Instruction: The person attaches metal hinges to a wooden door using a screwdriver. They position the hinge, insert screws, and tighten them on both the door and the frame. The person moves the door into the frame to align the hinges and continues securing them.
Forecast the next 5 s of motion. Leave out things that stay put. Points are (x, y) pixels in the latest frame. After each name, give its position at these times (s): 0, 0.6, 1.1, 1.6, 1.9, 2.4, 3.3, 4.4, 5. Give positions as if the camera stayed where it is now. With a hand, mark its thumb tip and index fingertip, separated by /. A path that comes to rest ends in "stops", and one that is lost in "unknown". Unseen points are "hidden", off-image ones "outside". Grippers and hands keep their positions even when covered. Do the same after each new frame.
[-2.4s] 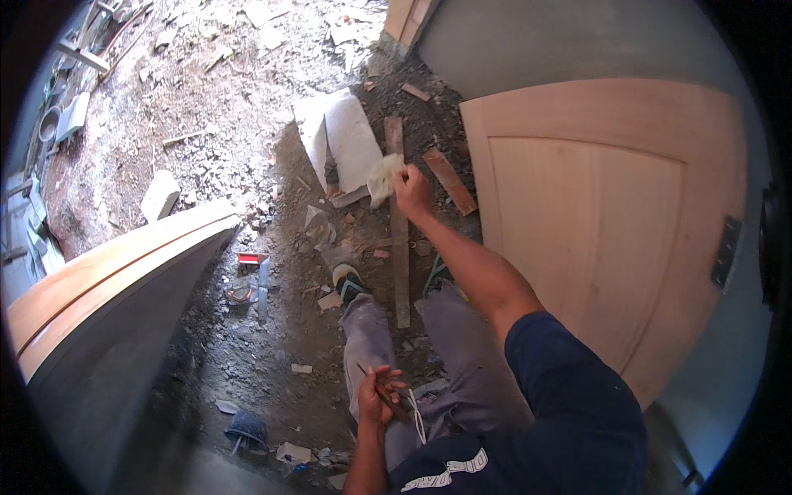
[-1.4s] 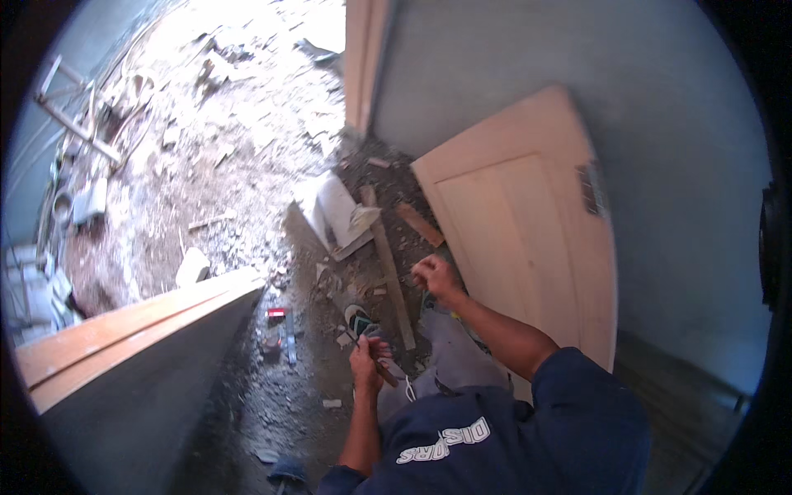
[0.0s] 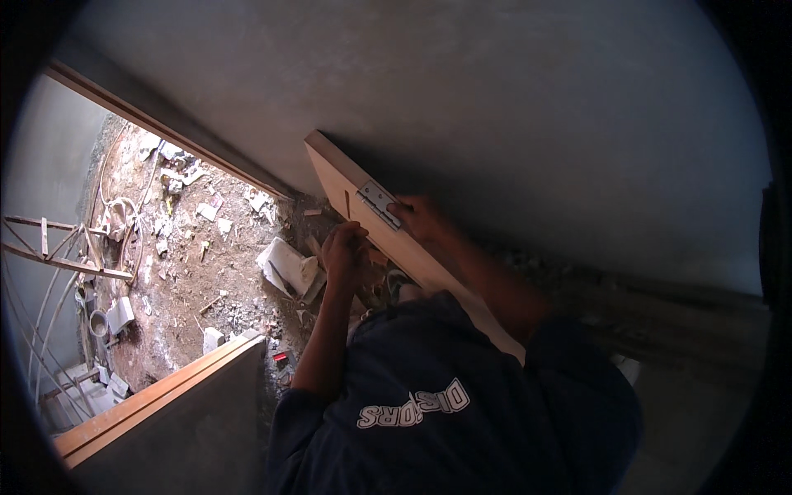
silver metal butt hinge: (380, 204) (379, 209) (377, 209) (377, 213) (376, 213) (375, 210) (315, 205) (314, 255) (354, 226)
screwdriver with red and brown handle: (349, 217) (351, 207) (350, 202) (352, 202) hidden hidden (249, 274) (271, 261) hidden
left hand: (348, 227)/(354, 225) (370, 207)/(370, 221) (372, 205)/(371, 221) (372, 205)/(370, 222) (368, 207)/(365, 223) (366, 210)/(361, 225) (264, 246)/(275, 239) (306, 258)/(312, 252) (346, 229)/(351, 232)
right hand: (389, 207)/(389, 208) (391, 206)/(387, 207) (378, 199)/(378, 205) (378, 195)/(375, 210) (394, 221)/(387, 216) (395, 222)/(395, 207) (337, 216)/(336, 200) (319, 226)/(308, 222) (365, 215)/(356, 203)

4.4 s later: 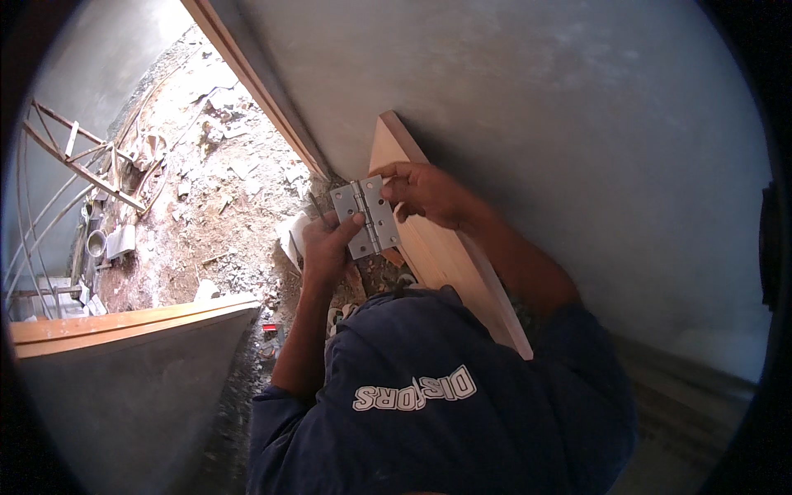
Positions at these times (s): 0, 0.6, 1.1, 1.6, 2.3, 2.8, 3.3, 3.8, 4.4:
silver metal butt hinge: (365, 217) (403, 206) (415, 203) stops
screwdriver with red and brown handle: (321, 210) hidden hidden hidden hidden hidden hidden hidden (390, 202)
left hand: (357, 216)/(362, 215) (397, 205)/(399, 211) (414, 206)/(412, 215) (418, 203)/(416, 213) (411, 207)/(410, 219) (412, 207)/(409, 220) stops
right hand: (382, 189)/(369, 185) (417, 198)/(410, 186) (430, 195)/(430, 187) (431, 198)/(431, 188) (428, 197)/(430, 189) (427, 201)/(430, 194) (428, 198)/(431, 192) (439, 219)/(438, 194) (418, 185)/(422, 181)

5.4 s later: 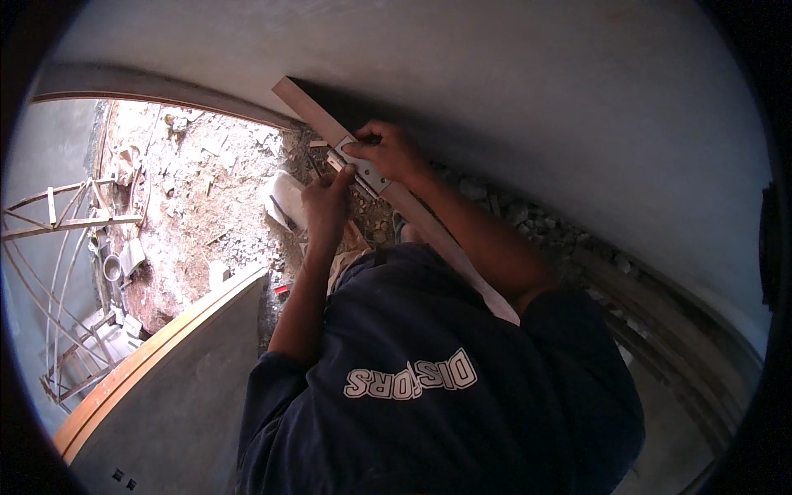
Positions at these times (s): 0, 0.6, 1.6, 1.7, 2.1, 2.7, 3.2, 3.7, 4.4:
screwdriver with red and brown handle: (321, 174) (328, 162) (333, 153) (333, 154) (330, 159) (329, 161) (354, 219) (351, 210) (421, 163)
left hand: (349, 167)/(349, 187) (360, 162)/(354, 181) (363, 156)/(357, 175) (362, 155)/(355, 174) (363, 160)/(353, 181) (361, 159)/(353, 178) (361, 160)/(352, 177) (303, 161)/(336, 176) (345, 195)/(344, 185)
right hand: (347, 151)/(358, 140) (365, 145)/(366, 135) (383, 163)/(384, 149) (380, 169)/(383, 155) (377, 174)/(379, 161) (363, 235)/(359, 210) (353, 216)/(353, 195) (348, 227)/(343, 189) (401, 200)/(398, 180)

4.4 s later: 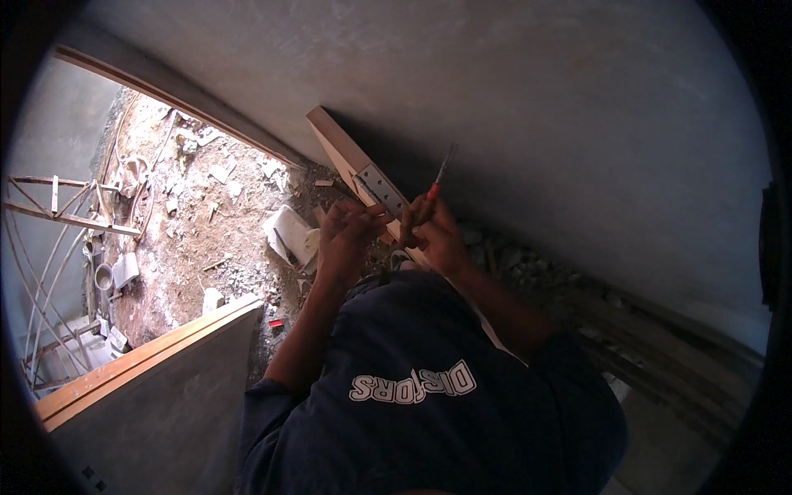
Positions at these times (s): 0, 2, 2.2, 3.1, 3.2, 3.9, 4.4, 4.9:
screwdriver with red and brown handle: (433, 193) (414, 164) (410, 161) (396, 162) stops
left hand: (365, 216)/(364, 209) (376, 194)/(353, 177) (377, 192)/(361, 177) (378, 190)/(372, 182) stops
right hand: (415, 225)/(412, 208) (393, 181)/(394, 181) (389, 177)/(390, 178) (381, 177)/(386, 174) (381, 179)/(386, 176) (385, 176)/(389, 176) (386, 178)/(390, 178) (382, 182)/(389, 170)

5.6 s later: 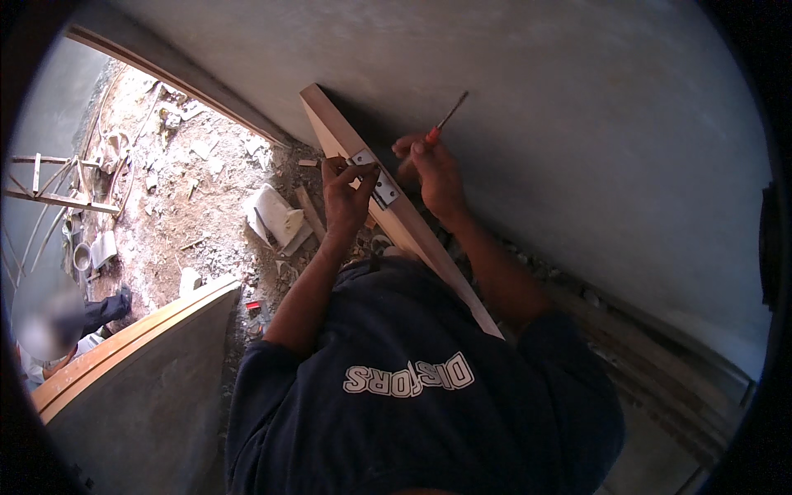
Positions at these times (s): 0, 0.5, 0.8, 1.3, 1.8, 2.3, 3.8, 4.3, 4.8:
screwdriver with red and brown handle: (433, 136) (434, 143) (407, 157) (417, 152) (423, 156) (402, 152) (433, 161) (414, 163) (405, 155)
right hand: (409, 149)/(399, 144) (400, 153)/(407, 129) (386, 165)/(390, 151) (390, 162)/(391, 151) (388, 160)/(388, 150) (383, 161)/(387, 154) (440, 176)/(424, 152) (430, 174)/(412, 160) (429, 157)/(406, 152)

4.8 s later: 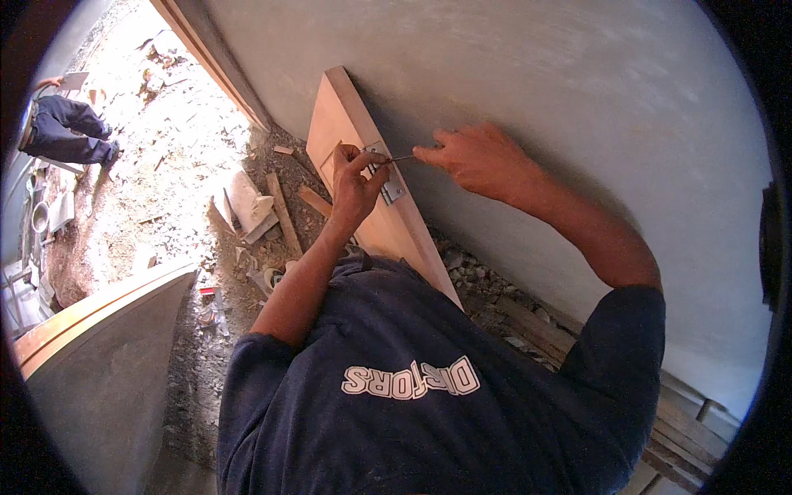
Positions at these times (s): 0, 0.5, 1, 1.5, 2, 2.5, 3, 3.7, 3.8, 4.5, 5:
silver metal butt hinge: (385, 173) (387, 174) (387, 175) (387, 175) (392, 174) (396, 175) (394, 170) (402, 173) (398, 175) hidden hidden
left hand: (386, 172)/(382, 160) (387, 169)/(383, 159) (388, 171)/(386, 161) (388, 171)/(386, 161) (396, 172)/(394, 161) (397, 172)/(396, 163) (393, 171)/(390, 161) (400, 174)/(398, 166) (402, 172)/(399, 166) (401, 165)/(399, 155) (399, 167)/(400, 159)
right hand: (447, 161)/(423, 152) (434, 158)/(429, 151) (435, 161)/(437, 159) (439, 164)/(436, 158) (431, 162)/(443, 158) (443, 164)/(443, 156) (442, 157)/(432, 144) (445, 161)/(442, 152) (451, 166)/(437, 154) (440, 169)/(446, 153) (437, 162)/(431, 151)

